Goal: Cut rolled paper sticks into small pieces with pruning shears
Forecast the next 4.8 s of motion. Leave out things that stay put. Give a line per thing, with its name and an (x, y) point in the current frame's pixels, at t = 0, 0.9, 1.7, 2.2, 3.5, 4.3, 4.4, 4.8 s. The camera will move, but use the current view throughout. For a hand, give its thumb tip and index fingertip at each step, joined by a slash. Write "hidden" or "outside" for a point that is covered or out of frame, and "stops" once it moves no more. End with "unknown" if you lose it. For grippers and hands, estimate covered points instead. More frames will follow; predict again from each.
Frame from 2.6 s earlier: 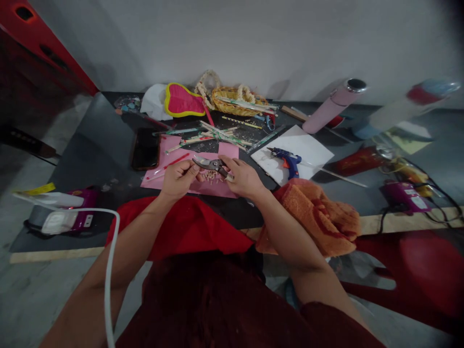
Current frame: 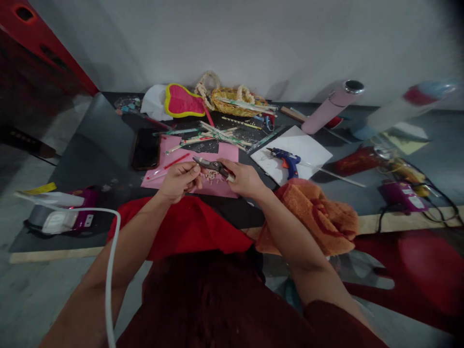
pruning shears with red and black handles: (220, 169) (219, 167) (223, 166) (251, 155) stops
right hand: (225, 176)/(217, 161) (224, 175)/(220, 155) (225, 174)/(220, 154) (234, 160)/(245, 141) (215, 168)/(213, 183) (229, 161)/(226, 165) (228, 164)/(224, 166) (229, 169)/(221, 167)

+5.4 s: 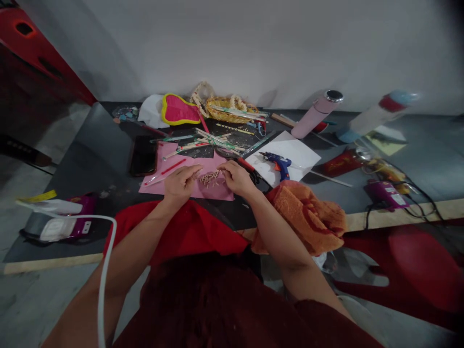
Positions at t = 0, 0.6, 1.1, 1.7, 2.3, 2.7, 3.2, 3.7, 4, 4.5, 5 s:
pruning shears with red and black handles: (239, 160) (239, 160) (239, 160) (239, 160) (239, 160) (239, 160) (240, 163) (251, 147) (235, 161) (213, 167) (212, 167)
short rolled paper stick: (200, 169) (202, 172) (204, 174) (205, 176) (208, 178) (207, 176) (204, 174) (199, 170) (195, 165) (191, 167) (191, 167)
left hand: (197, 174)/(202, 168) (198, 176)/(205, 170) (202, 177)/(205, 175) (204, 179)/(207, 177) (204, 181)/(210, 180) (204, 179)/(209, 178) (204, 178)/(207, 177) (199, 173)/(201, 171) (193, 167)/(196, 166) stops
right hand: (225, 171)/(216, 169) (225, 177)/(220, 168) (213, 176)/(209, 175) (212, 179)/(209, 181) (214, 180)/(209, 183) (226, 164)/(225, 169) (235, 166)/(237, 165) (239, 156)/(242, 158) (226, 170)/(224, 158) (219, 179)/(214, 167) (217, 178)/(215, 169)

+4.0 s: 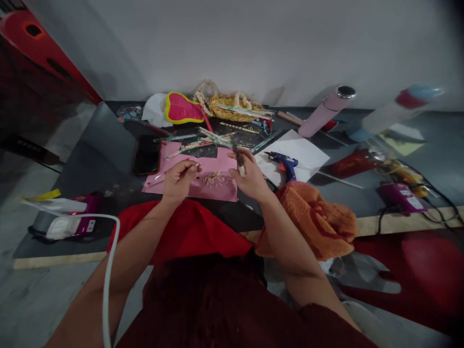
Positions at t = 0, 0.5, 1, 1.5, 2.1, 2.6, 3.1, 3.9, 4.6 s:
pruning shears with red and black handles: (240, 161) (216, 168) (216, 168) (215, 169) (217, 169) (238, 156) (242, 161) stops
short rolled paper stick: (198, 165) (194, 167) (194, 167) (193, 168) (195, 168) (197, 165) (200, 166) (197, 166) (208, 178)
left hand: (196, 167)/(199, 166) (198, 169)/(200, 168) (198, 169)/(200, 169) (198, 169)/(199, 169) (197, 168)/(199, 168) (199, 168)/(200, 162) (200, 171)/(204, 164) (199, 171)/(201, 164) (206, 180)/(210, 177)
right hand: (230, 170)/(228, 158) (222, 179)/(217, 167) (220, 178)/(219, 169) (222, 176)/(220, 157) (225, 175)/(222, 159) (236, 166)/(244, 148) (237, 169)/(244, 155) (235, 173)/(231, 172) (213, 181)/(211, 180)

